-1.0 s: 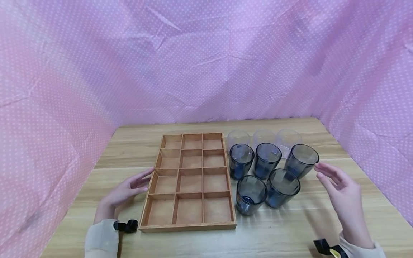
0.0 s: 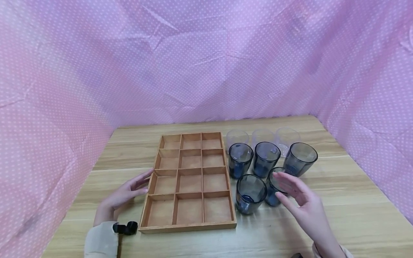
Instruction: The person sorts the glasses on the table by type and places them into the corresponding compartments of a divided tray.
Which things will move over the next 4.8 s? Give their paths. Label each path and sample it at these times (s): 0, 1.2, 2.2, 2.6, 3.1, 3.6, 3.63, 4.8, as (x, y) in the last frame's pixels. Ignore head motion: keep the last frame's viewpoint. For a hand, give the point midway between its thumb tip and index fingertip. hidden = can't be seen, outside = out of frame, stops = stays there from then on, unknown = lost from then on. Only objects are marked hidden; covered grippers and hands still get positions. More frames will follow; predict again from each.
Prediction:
dark smoky glass tumbler: (250, 194) (250, 194) (248, 195) (248, 195) (248, 195) (248, 193) (248, 193) (223, 178)
right hand: (278, 186) (253, 190) (251, 193) (249, 192) (248, 193) (250, 192) (250, 192) (225, 174)

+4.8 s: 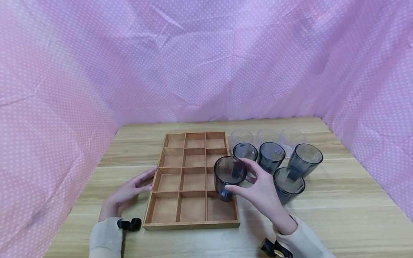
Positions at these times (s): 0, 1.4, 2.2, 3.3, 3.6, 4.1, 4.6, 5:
dark smoky glass tumbler: (229, 178) (189, 155) (172, 145) (172, 148) (171, 150) stops
right hand: (231, 173) (188, 148) (168, 137) (167, 143) (168, 144) (167, 148) stops

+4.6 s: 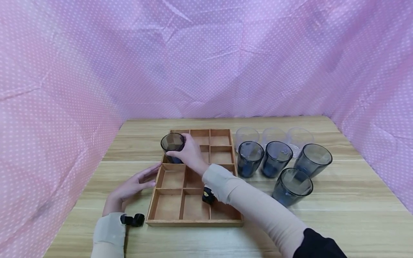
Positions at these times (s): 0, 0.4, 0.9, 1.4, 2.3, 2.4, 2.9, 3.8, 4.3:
right hand: (171, 144) (173, 144) (178, 146) (185, 148) (205, 163) (207, 164) (218, 172) (235, 180) (246, 183)

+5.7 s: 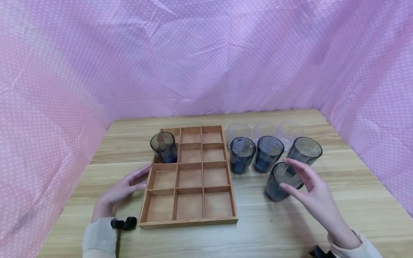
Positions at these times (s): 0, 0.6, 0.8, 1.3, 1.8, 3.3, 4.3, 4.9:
dark smoky glass tumbler: (284, 181) (284, 181) (284, 181) (284, 181) (284, 181) (283, 181) (277, 185) (269, 184)
right hand: (284, 174) (296, 174) (296, 175) (293, 180) (291, 181) (290, 181) (283, 183) (275, 182)

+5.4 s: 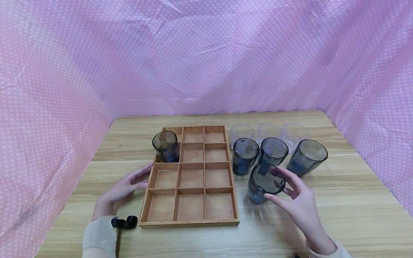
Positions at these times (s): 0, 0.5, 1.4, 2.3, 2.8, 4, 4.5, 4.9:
dark smoky glass tumbler: (265, 184) (257, 180) (241, 172) (215, 159) (203, 150) (192, 141) (192, 143) (192, 145)
right hand: (271, 182) (261, 178) (245, 168) (217, 153) (204, 143) (191, 132) (191, 135) (192, 139)

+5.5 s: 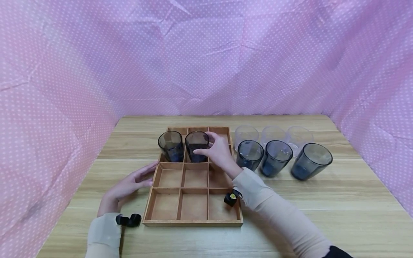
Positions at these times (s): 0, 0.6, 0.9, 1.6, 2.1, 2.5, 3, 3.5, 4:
right hand: (197, 141) (199, 141) (202, 140) (210, 141) (218, 140) (225, 140) (233, 140) (241, 141) (249, 143)

